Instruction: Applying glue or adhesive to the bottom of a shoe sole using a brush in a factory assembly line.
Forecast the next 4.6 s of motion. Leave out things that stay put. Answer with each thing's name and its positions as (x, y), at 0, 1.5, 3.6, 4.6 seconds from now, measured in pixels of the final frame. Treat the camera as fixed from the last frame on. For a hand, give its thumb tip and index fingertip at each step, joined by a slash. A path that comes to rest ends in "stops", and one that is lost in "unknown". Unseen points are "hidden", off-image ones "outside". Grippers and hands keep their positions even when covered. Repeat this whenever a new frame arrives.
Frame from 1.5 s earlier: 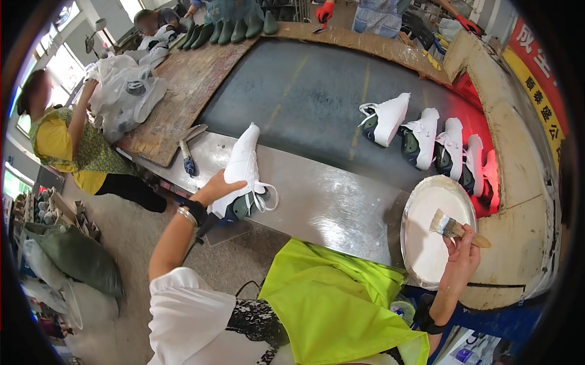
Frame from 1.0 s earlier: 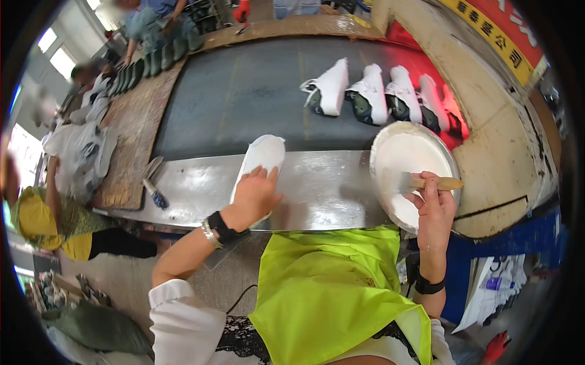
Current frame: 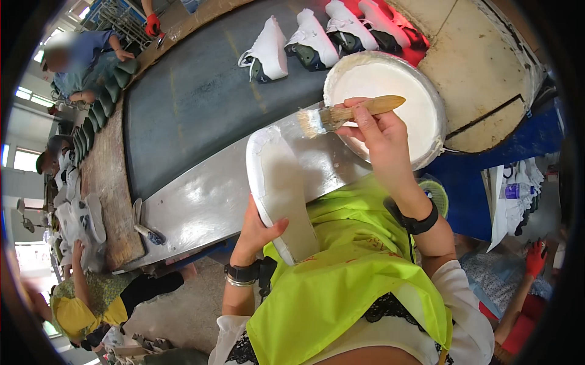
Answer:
white sneaker on green last: (279, 194) (275, 199) (247, 158) (264, 61)
wooden-handled glue brush: (349, 112) (343, 102) (351, 100) (426, 103)
left hand: (285, 221)/(272, 188) (284, 224)/(268, 192) (249, 159)/(236, 141) (261, 174)/(240, 163)
right hand: (360, 107)/(347, 103) (345, 99)/(342, 96) (346, 97)/(344, 94) (443, 103)/(429, 93)

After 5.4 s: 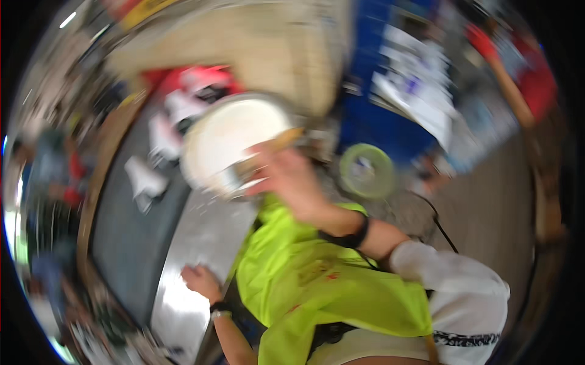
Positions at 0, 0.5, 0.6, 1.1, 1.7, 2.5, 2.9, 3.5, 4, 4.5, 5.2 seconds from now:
wooden-handled glue brush: (261, 158) (287, 158) (283, 157) (280, 148) (270, 163) (260, 173) (260, 175) (234, 186) (200, 220) (215, 216) (202, 212)
left hand: (199, 268)/(190, 266) (197, 265)/(192, 265) (194, 265)/(192, 265) (225, 211)/(218, 207) (266, 217)/(258, 213) (231, 209)/(224, 206) unknown
right hand: (257, 146)/(247, 153) (294, 145)/(279, 152) (293, 143)/(278, 149) (286, 135)/(278, 145) (279, 147)/(271, 154) (269, 156)/(258, 163) (268, 158)/(258, 164) (230, 198)/(224, 193) (199, 228)/(194, 227) (214, 222)/(219, 221) (196, 224)/(196, 221)

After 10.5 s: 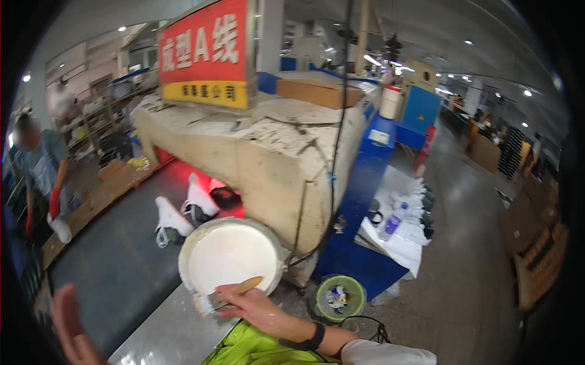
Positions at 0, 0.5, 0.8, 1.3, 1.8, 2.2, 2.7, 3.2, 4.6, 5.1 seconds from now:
wooden-handled glue brush: (229, 294) (233, 283) (241, 263) (248, 267) (244, 271) (254, 272) (256, 273) (259, 270) (261, 269) (257, 274)
left hand: (89, 321)/(77, 291) (198, 357)/(190, 349) outside/(188, 361) outside outside/(214, 363) outside outside outside outside outside
right hand: (229, 291)/(219, 290) (232, 278)/(224, 276) (237, 258)/(235, 256) (248, 262)/(245, 261) (246, 266)/(241, 265) (256, 266)/(251, 265) (260, 267)/(254, 267) (263, 263)/(257, 263) (267, 262)/(260, 262) (262, 266)/(254, 266)

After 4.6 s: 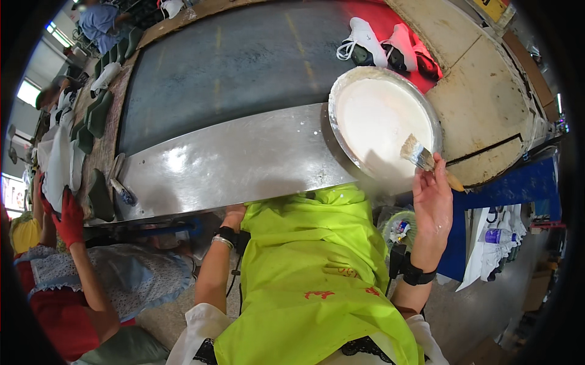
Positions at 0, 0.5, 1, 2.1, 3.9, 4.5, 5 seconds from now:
wooden-handled glue brush: (431, 162) (424, 162) (429, 149) (417, 149) (414, 123) (393, 122) (396, 128)
left hand: (244, 211)/(246, 205) (232, 228)/(233, 236) (207, 209)/(212, 213) (296, 203)/(300, 213) (333, 151)/(324, 160) (328, 168)/(323, 177) (340, 170)/(333, 177)
right hand: (445, 162)/(433, 154) (439, 161)/(426, 153) (440, 146)/(430, 138) (427, 144)/(416, 138) (414, 115)/(417, 122) (396, 119)/(396, 116) (397, 125)/(397, 120)

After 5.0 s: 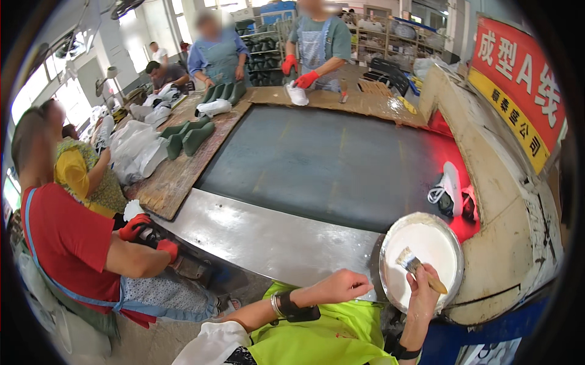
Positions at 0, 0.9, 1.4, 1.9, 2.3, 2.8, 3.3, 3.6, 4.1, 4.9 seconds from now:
wooden-handled glue brush: (420, 270) (397, 278) (394, 287) (391, 286) (386, 293) (396, 288) (402, 288) (404, 281) (397, 275) (394, 267)
left hand: (369, 289)/(362, 291) (382, 268)/(388, 263) (382, 285)/(392, 278) (383, 283)/(395, 279) (377, 285)/(386, 281) (377, 292)/(383, 287) (363, 244)/(364, 250) (361, 251)/(363, 255) (332, 251)/(334, 261) (381, 273)/(383, 268)
right hand: (422, 268)/(424, 264) (388, 275)/(404, 262) (386, 281)/(400, 265) (387, 281)/(400, 263) (384, 288)/(393, 265) (386, 285)/(402, 264) (397, 288)/(411, 267) (404, 280)/(410, 265) (403, 272)/(397, 266) (390, 265)/(390, 260)

